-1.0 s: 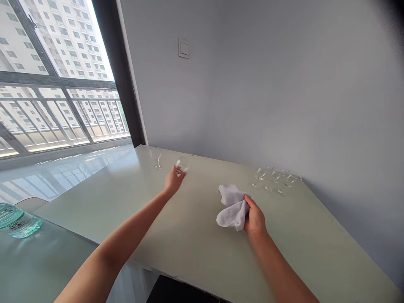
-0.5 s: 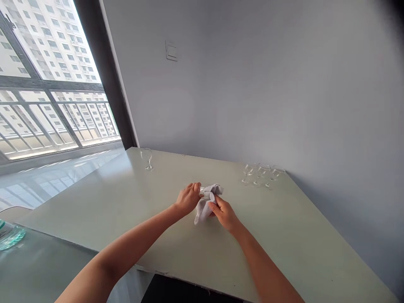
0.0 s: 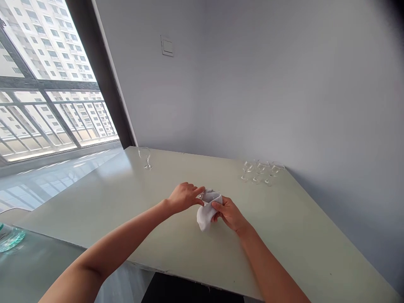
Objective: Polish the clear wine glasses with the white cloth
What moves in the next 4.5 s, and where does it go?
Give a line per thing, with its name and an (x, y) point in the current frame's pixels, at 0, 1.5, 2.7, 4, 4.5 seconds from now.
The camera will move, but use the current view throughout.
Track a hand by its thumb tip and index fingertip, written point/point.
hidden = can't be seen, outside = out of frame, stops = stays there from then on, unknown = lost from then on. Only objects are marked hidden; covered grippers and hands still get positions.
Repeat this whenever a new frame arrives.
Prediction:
white cloth: (208, 210) (213, 200) hidden (214, 200) (210, 203)
clear wine glass: (208, 197) (210, 202) (215, 190) (196, 183) (191, 187)
left hand: (205, 202)/(203, 194) (202, 206)/(197, 207) (220, 202)/(224, 198) (204, 187)/(202, 191) (207, 190)/(203, 194)
right hand: (214, 202)/(211, 206) (217, 193)/(211, 195) unknown

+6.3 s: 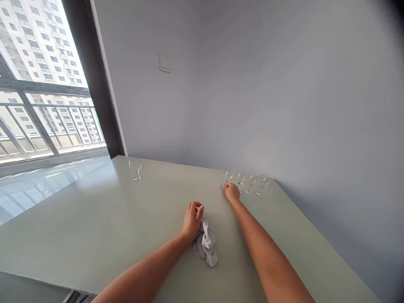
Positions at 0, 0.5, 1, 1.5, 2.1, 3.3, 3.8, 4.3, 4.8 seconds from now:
white cloth: (206, 244) (202, 244) (203, 236) (216, 223) (206, 223) (209, 247) (203, 256) (219, 219) (202, 226)
clear wine glass: (136, 169) (136, 169) (134, 168) (173, 185) (200, 217) (208, 233) (204, 238) (198, 227) (196, 230)
left hand: (201, 207)/(202, 209) (156, 186)/(149, 186) (142, 169)/(140, 170) (171, 193)/(170, 194) (191, 217)/(190, 218) (196, 235)/(195, 230) (196, 241)/(190, 233) (188, 236)/(183, 239) (181, 233)/(186, 236)
right hand: (225, 186)/(225, 188) (202, 225)/(205, 225) (206, 227)/(207, 222) (222, 215)/(226, 207) (204, 238)/(199, 227) (210, 244)/(208, 246) (207, 243)/(202, 244) (224, 233)/(211, 226) (202, 239)/(192, 233)

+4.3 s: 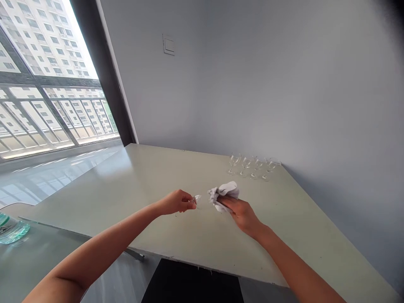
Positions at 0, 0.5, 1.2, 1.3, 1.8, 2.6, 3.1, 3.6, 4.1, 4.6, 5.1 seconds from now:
white cloth: (224, 194) (208, 199) (220, 182) (221, 182) (217, 193) (210, 191) (216, 190) (210, 199) (209, 200) (211, 199) (215, 197)
clear wine glass: (205, 199) (203, 200) (215, 183) (217, 182) (221, 180) (202, 179) (196, 177) (195, 176) (190, 180) (197, 174) (219, 162)
left hand: (196, 207)/(192, 210) (190, 205)/(194, 207) (205, 191)/(208, 179) (205, 190)/(209, 176) (217, 199)/(216, 182) (210, 185)/(203, 174) (200, 180)/(199, 174) (203, 182)/(206, 182) (206, 185)/(200, 183) (207, 182)/(207, 181) (220, 169)/(220, 168)
right hand: (227, 206)/(216, 200) (208, 208)/(200, 204) (231, 181)/(221, 177) (229, 184)/(219, 178) (218, 189)/(213, 190) (210, 196)/(210, 198) (219, 189)/(215, 194) (213, 194)/(211, 191) (213, 190)/(209, 191) (213, 190)/(212, 194) (222, 186)/(216, 191)

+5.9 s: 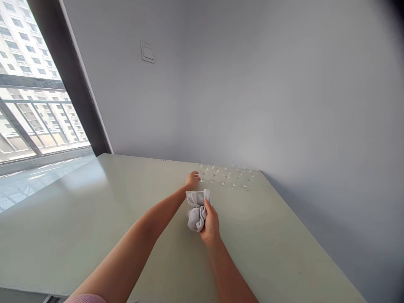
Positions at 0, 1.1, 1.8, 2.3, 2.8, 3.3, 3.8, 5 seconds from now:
white cloth: (197, 211) (164, 224) (162, 177) (37, 202) (140, 224) (186, 229) (262, 220) (212, 202)
clear wine glass: (202, 173) (201, 173) (201, 173) (201, 173) (201, 173) (201, 173) (201, 173) (174, 179)
left hand: (202, 178)/(200, 175) (163, 236)/(164, 225) (168, 185)/(163, 177) (69, 201)/(49, 200) (143, 252)/(146, 223) (162, 220)/(166, 209) (191, 190)/(192, 184) (175, 189)/(176, 189)
right hand: (207, 200)/(202, 200) (200, 207)/(202, 203) (196, 209)/(196, 208) (188, 215)/(187, 215) (182, 216)/(180, 217) (177, 229)/(182, 210) (255, 216)/(264, 208) (216, 190)/(206, 191)

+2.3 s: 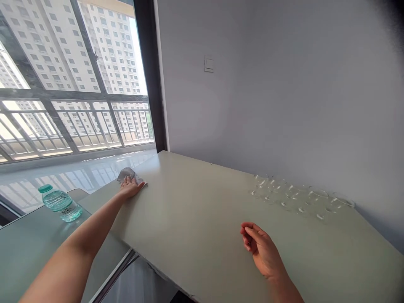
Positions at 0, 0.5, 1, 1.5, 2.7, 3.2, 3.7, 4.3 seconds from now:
white cloth: (128, 178) (194, 218) (238, 241) (358, 274) (277, 221) (250, 225) (245, 236) (248, 237)
clear wine glass: (256, 184) (256, 184) (256, 184) (256, 184) (228, 184) (235, 205) (246, 220) (248, 224)
left hand: (144, 182)/(133, 178) (198, 246)/(199, 219) (217, 222)/(221, 212) (244, 199)/(244, 193) (227, 193)/(227, 193) (238, 214)/(232, 200) (239, 219)/(240, 207) (240, 222)/(235, 223)
right hand: (245, 227)/(243, 226) (243, 226)/(238, 226) (229, 236)/(233, 217) (344, 263)/(362, 257) (285, 208)/(269, 206) (258, 227)/(256, 216) (247, 227)/(244, 226) (251, 229)/(246, 221)

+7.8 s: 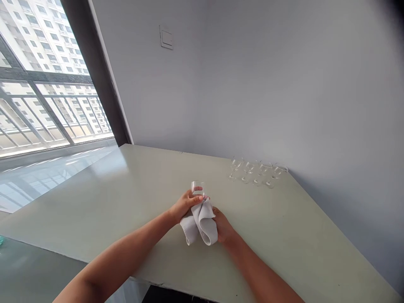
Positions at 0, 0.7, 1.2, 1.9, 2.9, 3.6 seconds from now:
white cloth: (201, 223) (204, 215) (204, 213) (201, 219) (245, 200) (207, 210)
clear wine glass: (233, 168) (233, 168) (233, 168) (233, 168) (209, 164) (205, 193)
clear wine glass: (198, 191) (193, 183) (153, 158) stops
left hand: (201, 197)/(202, 188) (201, 193)/(193, 175) (160, 159)/(151, 152) (171, 168)/(170, 161) (210, 173)/(210, 172) (202, 193)/(200, 188)
right hand: (202, 209)/(201, 211) (203, 209)/(201, 204) (204, 210)/(206, 205) (203, 215)/(202, 215) (241, 189)/(232, 188) (208, 209)/(205, 198)

